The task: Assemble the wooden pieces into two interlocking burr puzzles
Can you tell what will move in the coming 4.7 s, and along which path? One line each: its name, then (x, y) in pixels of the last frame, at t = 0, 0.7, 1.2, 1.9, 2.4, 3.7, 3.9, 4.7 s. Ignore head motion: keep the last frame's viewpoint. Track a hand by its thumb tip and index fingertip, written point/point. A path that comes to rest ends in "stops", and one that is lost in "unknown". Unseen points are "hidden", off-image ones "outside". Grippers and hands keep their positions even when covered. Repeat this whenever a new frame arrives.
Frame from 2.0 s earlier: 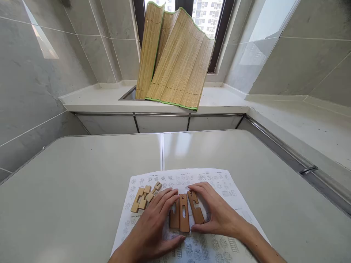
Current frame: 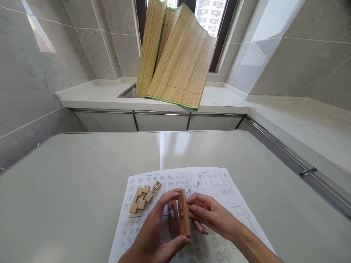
dark notched wooden slat marked 3: (191, 212) (186, 207) (186, 208) (187, 212) (180, 219) (188, 190) (187, 192) (180, 205)
dark slotted wooden slat marked 2: (184, 213) (177, 206) (178, 209) (182, 212) (186, 221) (191, 193) (190, 194) (183, 206)
dark notched wooden slat marked 1: (173, 217) (173, 217) (173, 217) (173, 217) (173, 217) (164, 211) (146, 219) (165, 202)
left hand: (186, 236)/(178, 197) (182, 228)/(171, 191) (184, 233)/(172, 192) (182, 239)/(180, 192) (189, 253)/(184, 200) (162, 224)/(163, 186) (135, 195)/(164, 231) (166, 200)/(169, 211)
right hand: (192, 206)/(186, 206) (192, 204)/(190, 213) (192, 204)/(188, 212) (190, 210)/(187, 219) (189, 219)/(184, 227) (193, 195)/(191, 204) (192, 198)/(191, 207) (191, 209)/(185, 209)

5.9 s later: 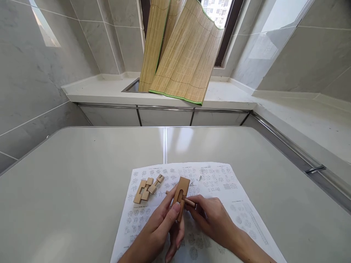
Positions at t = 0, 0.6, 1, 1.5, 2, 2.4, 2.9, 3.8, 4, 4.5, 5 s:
dark notched wooden slat marked 3: (185, 200) (183, 195) (184, 194) (182, 197) (181, 201) (183, 199) (215, 166) (223, 165) stops
dark slotted wooden slat marked 2: (183, 202) (183, 199) (183, 193) (188, 196) (187, 198) (184, 195) (212, 164) (222, 165) stops
dark notched wooden slat marked 1: (180, 196) (181, 196) (183, 197) (186, 204) (185, 207) (182, 206) (211, 167) (222, 167) stops
pale notched wooden block marked 1: (139, 191) (139, 191) (139, 191) (139, 191) (139, 191) (139, 191) (145, 191) (153, 190) (155, 192) (160, 198) (167, 206)
pale notched wooden block marked 2: (147, 189) (147, 189) (147, 189) (147, 189) (147, 189) (147, 189) (150, 188) (156, 186) (167, 197) (168, 196) (173, 201)
pale notched wooden block marked 3: (156, 183) (156, 183) (156, 183) (156, 183) (156, 183) hidden hidden (161, 185) (175, 188) (177, 189) (183, 191)
left hand: (179, 203)/(182, 186) (185, 208)/(181, 184) (187, 210)/(176, 182) (190, 222)/(171, 180) (191, 227)/(169, 180) (188, 223)/(173, 185) (166, 193)/(165, 178) (164, 193)/(162, 176) (174, 209)/(173, 181) (175, 208)/(170, 185) (179, 216)/(181, 191)
right hand: (188, 206)/(186, 205) (192, 205)/(188, 201) (191, 202)/(191, 204) (193, 203)/(198, 206) (192, 206)/(197, 208) (194, 203)/(199, 207) (220, 168)/(223, 173) (232, 171)/(238, 169) (213, 182)/(213, 181) (193, 206)/(184, 194) (192, 205)/(184, 194)

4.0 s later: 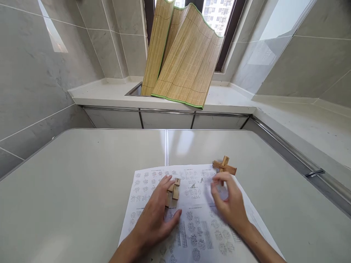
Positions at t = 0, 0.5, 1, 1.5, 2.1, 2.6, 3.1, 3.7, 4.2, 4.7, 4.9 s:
pale notched wooden block marked 1: (158, 192) (163, 198) (170, 206) (170, 210) (168, 195) (177, 197) (178, 198) (178, 197) (179, 200) (182, 204) (183, 205)
pale notched wooden block marked 2: (169, 196) (171, 196) (176, 200) (176, 203) (182, 201) stops
pale notched wooden block marked 3: (177, 188) (179, 190) (185, 192) (186, 195) (189, 196) (192, 192) (205, 183) (195, 190) (185, 198) (183, 201) (183, 202)
left hand: (176, 209)/(175, 182) (176, 209)/(172, 186) (180, 216)/(183, 191) (179, 217)/(184, 193) (172, 209)/(170, 182) (181, 211)/(177, 183) (183, 213)/(177, 185) (182, 213)/(177, 184) (185, 213)/(178, 184) (185, 221)/(182, 189) (185, 223)/(182, 189)
right hand: (214, 183)/(213, 182) (195, 207)/(186, 195) (193, 206)/(185, 195) (192, 206)/(186, 199) (192, 208)/(189, 183) (192, 201)/(191, 182) (213, 176)/(200, 184) (200, 184)/(196, 198) (189, 202)/(185, 198) (189, 203)/(188, 201) (189, 203)/(189, 201)

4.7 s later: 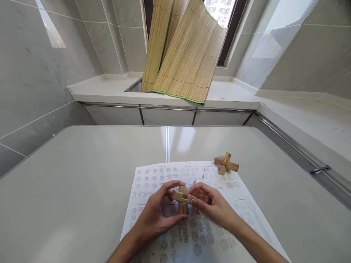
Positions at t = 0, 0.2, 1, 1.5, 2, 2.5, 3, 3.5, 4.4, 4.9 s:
pale notched wooden block marked 1: (183, 201) (183, 201) (184, 202) (185, 204) (185, 205) (174, 189) (171, 186) (173, 187) (182, 199) (185, 204)
pale notched wooden block marked 2: (183, 198) (183, 198) (183, 198) (183, 198) (183, 198) (183, 198) (184, 202) (184, 199) (191, 207) (189, 212)
pale notched wooden block marked 3: (184, 198) (184, 198) (184, 200) (184, 198) (184, 199) (173, 187) (171, 185) (172, 185) (182, 195) (185, 200)
left hand: (186, 218)/(183, 185) (186, 219)/(182, 185) (186, 219)/(181, 183) (189, 226)/(183, 186) (188, 225)/(185, 191) (179, 198)/(171, 179) (177, 192)/(168, 177) (178, 194)/(169, 178) (187, 217)/(179, 183) (190, 225)/(183, 186)
right hand: (190, 200)/(189, 197) (190, 200)/(190, 197) (190, 201)/(190, 198) (189, 201)/(190, 196) (190, 197)/(189, 196) (190, 195)/(190, 192) (185, 217)/(186, 206) (185, 210)/(188, 204) (195, 220)/(184, 195) (198, 222)/(187, 200)

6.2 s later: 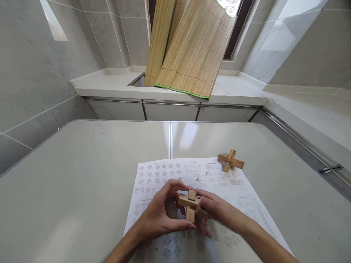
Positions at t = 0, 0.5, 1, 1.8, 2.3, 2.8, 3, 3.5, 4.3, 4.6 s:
left hand: (195, 232)/(187, 192) (195, 231)/(181, 208) (196, 228)/(183, 217) (197, 238)/(193, 197) (198, 237)/(193, 193) (197, 232)/(194, 189) (198, 233)/(192, 191) (198, 236)/(193, 192) (199, 234)/(195, 200) (197, 237)/(196, 203)
right hand: (198, 198)/(181, 197) (198, 198)/(182, 203) (197, 196)/(190, 204) (194, 204)/(191, 205) (196, 206)/(191, 204) (202, 207)/(187, 204) (198, 213)/(186, 202) (200, 215)/(188, 200) (201, 220)/(190, 202) (198, 215)/(190, 201)

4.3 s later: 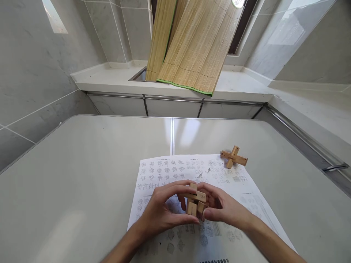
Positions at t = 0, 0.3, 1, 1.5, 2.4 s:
pale notched wooden block marked 1: (192, 202) (193, 204) (196, 208) (193, 200) (209, 170)
pale notched wooden block marked 2: (200, 207) (200, 208) (198, 203) (195, 195) (210, 170)
pale notched wooden block marked 3: (196, 195) (196, 197) (196, 199) (192, 193) (209, 168)
left hand: (201, 229)/(198, 196) (199, 231)/(199, 199) (202, 234)/(200, 191) (202, 225)/(192, 185) (194, 208)/(192, 180)
right hand: (204, 215)/(192, 197) (201, 210)/(192, 196) (204, 204)/(192, 198) (199, 195)/(199, 201) (215, 166)/(209, 178)

